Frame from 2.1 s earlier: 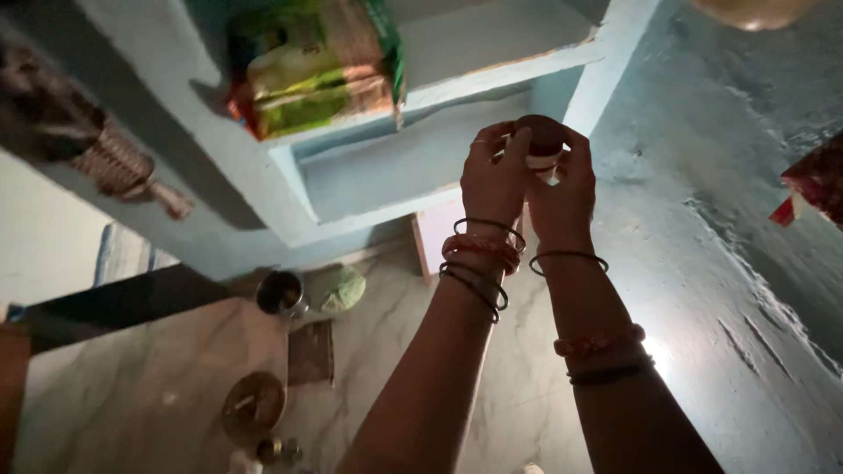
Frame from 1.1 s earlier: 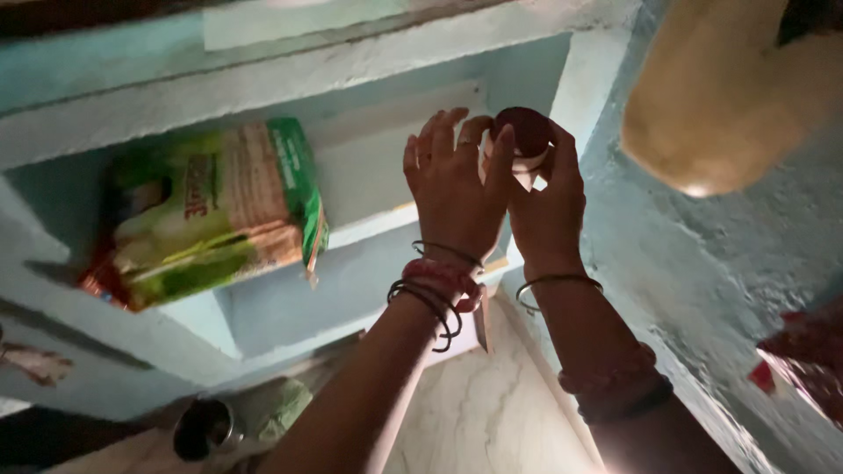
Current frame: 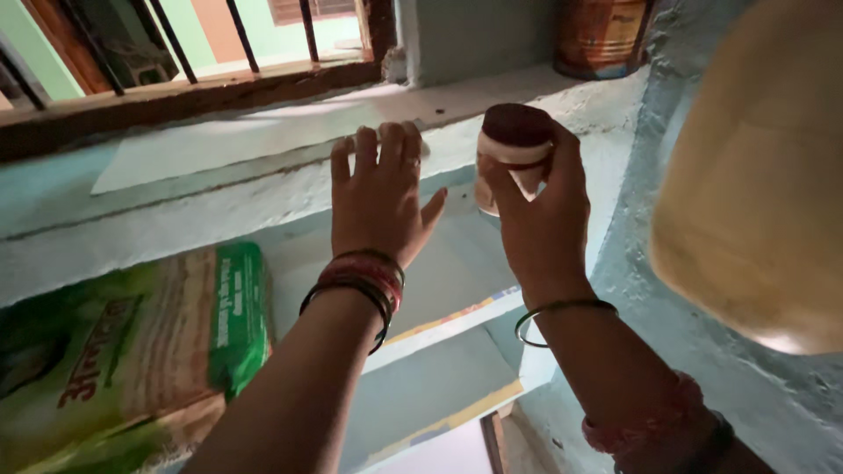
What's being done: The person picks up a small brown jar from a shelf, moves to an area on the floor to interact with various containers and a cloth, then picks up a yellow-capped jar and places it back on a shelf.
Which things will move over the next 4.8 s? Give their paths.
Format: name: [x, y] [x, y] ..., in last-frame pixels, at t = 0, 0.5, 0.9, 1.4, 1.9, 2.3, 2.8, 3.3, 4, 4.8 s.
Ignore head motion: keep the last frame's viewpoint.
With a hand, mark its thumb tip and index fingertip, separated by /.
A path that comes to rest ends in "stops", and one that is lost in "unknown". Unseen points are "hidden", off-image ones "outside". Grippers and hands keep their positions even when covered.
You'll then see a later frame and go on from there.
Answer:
white jar with brown lid: [511, 158] [524, 83] [527, 48] [488, 53] [483, 47] [486, 50] [493, 38] [499, 39] [481, 48] [481, 48]
left hand: [440, 192]/[404, 127] [442, 190]/[406, 135] [444, 188]/[406, 127] [438, 190]/[406, 125] [439, 194]/[410, 131] [440, 195]/[411, 134] [438, 190]/[409, 129] [449, 194]/[412, 125] [450, 189]/[428, 109] [445, 210]/[425, 119]
right hand: [483, 157]/[527, 120] [497, 81]/[568, 27] [519, 42]/outside [468, 84]/outside [472, 81]/outside [497, 62]/outside [476, 81]/[478, 90] [482, 90]/[485, 102] [434, 154]/[421, 114] [425, 169]/[415, 139]

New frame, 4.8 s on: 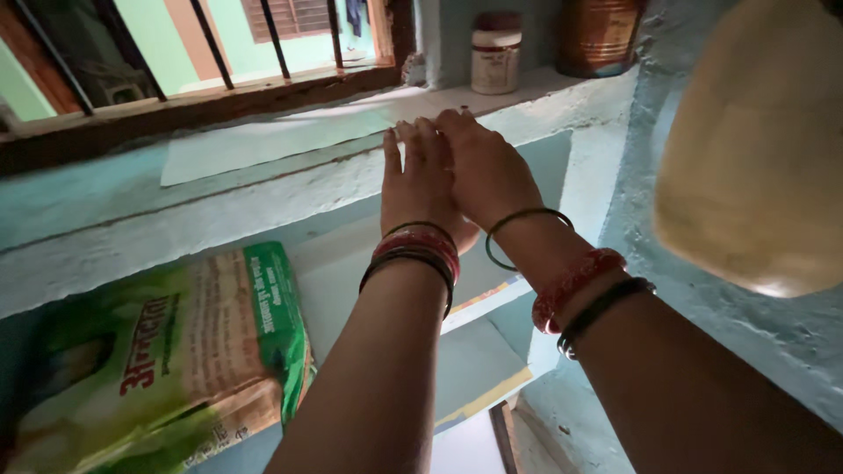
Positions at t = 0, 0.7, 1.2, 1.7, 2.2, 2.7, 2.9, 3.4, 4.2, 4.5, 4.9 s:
left hand: [469, 197]/[450, 113] [338, 351]/[323, 298] outside outside unknown
right hand: [450, 159]/[440, 132] [328, 337]/[307, 293] outside outside unknown

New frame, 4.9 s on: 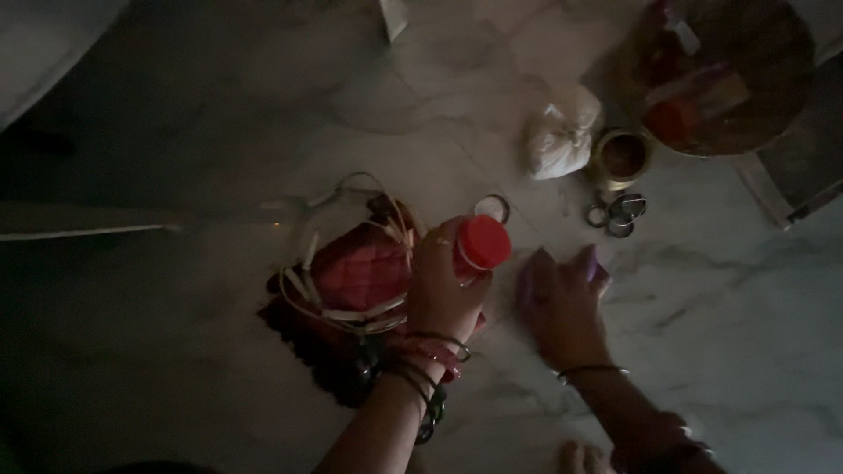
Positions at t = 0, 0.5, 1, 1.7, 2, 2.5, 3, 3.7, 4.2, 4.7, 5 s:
small jar with red lid: [479, 249] [512, 297] [555, 309] [527, 279] [561, 265] [563, 273] [593, 223] outside hidden hidden hidden
purple cloth: [558, 283] [565, 298] [548, 313] [527, 331] [560, 305] [552, 310] hidden hidden hidden hidden [536, 200]
left hand: [490, 269]/[468, 219] [507, 318]/[499, 272] [559, 328]/[560, 276] [538, 312]/[515, 253] [574, 259]/[547, 238] [575, 252]/[565, 244] [594, 200]/[577, 199] unknown
right hand: [528, 296]/[532, 267] [599, 290]/[599, 273] [575, 276]/[558, 266] [573, 283]/[539, 275] [603, 234]/[563, 228] [588, 223]/[547, 225] [615, 290]/[624, 174] unknown

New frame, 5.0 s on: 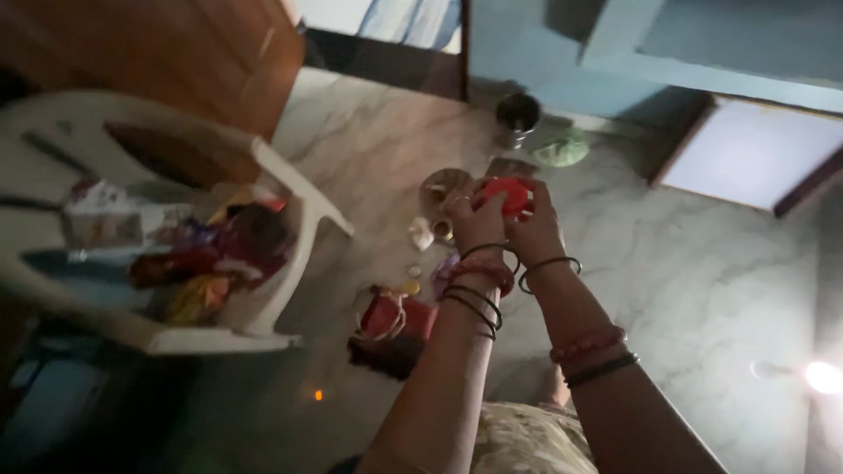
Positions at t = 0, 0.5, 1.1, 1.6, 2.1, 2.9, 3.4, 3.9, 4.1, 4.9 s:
small jar with red lid: [504, 198] [682, 203] outside outside outside outside outside outside outside outside
left hand: [501, 191]/[492, 180] [682, 198]/[670, 178] outside outside outside outside outside outside outside outside
right hand: [500, 216]/[518, 181] [671, 211]/[692, 190] outside outside outside outside outside outside outside outside

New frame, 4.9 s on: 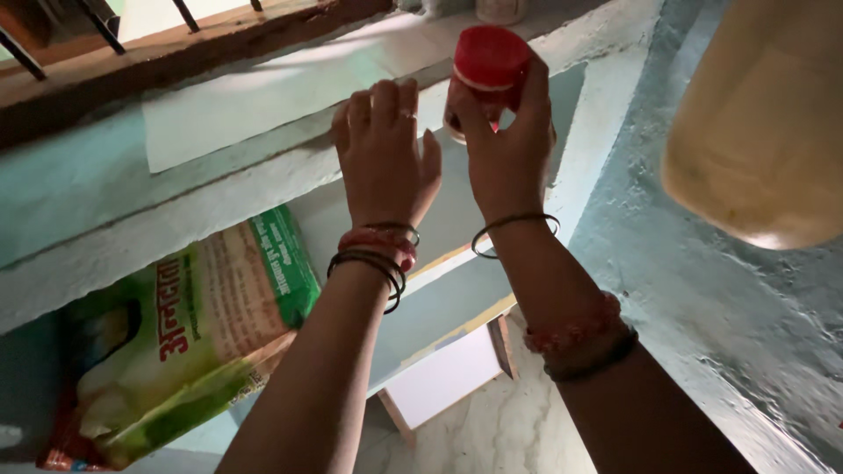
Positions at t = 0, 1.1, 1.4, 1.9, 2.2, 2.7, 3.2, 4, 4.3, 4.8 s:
small jar with red lid: [485, 76] [464, 11] [453, 15] [455, 18] [452, 17] [443, 18] [452, 11] [462, 24] [477, 16] [493, 20]
left hand: [424, 134]/[410, 84] [426, 139]/[405, 102] [428, 134]/[401, 96] [429, 138]/[404, 100] [426, 135]/[404, 101] [427, 138]/[405, 99] [425, 140]/[404, 101] [425, 141]/[405, 103] [427, 138]/[404, 102] [438, 115]/[408, 86]
right hand: [454, 86]/[503, 51] [441, 24]/outside [440, 43]/outside [447, 40]/outside [454, 38]/[473, 7] [468, 19]/[469, 8] [454, 43]/[435, 8] [467, 46]/[467, 18] [476, 23]/[495, 16] [493, 19]/[507, 20]

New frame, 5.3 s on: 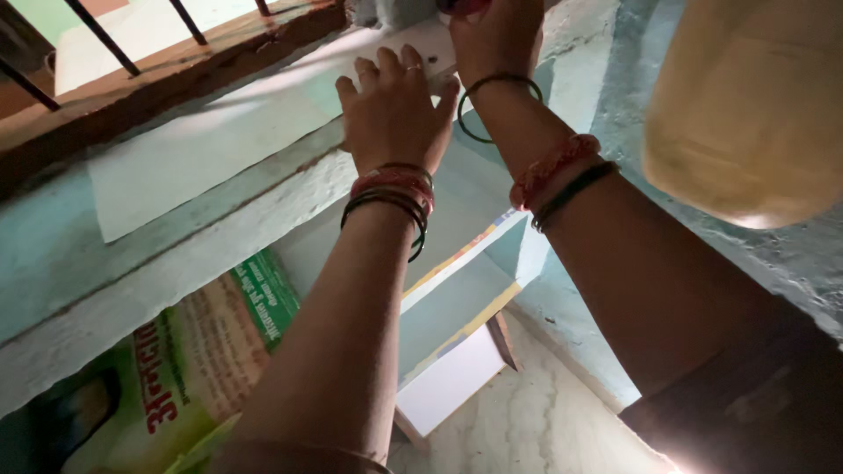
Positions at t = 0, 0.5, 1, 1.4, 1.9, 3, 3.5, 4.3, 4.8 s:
small jar with red lid: [464, 7] outside outside outside hidden hidden hidden hidden hidden
left hand: [450, 86]/[402, 62] [451, 92]/[400, 40] [454, 95]/[403, 43] [445, 92]/[398, 40] [442, 90]/[400, 39] [448, 146]/[414, 44] [429, 230]/[390, 122] [377, 413]/[332, 366] outside
right hand: [459, 9]/outside outside outside [463, 18]/[474, 15] [449, 20]/outside [453, 150]/[422, 75] [428, 235]/[405, 135] [408, 407]/[351, 346] outside

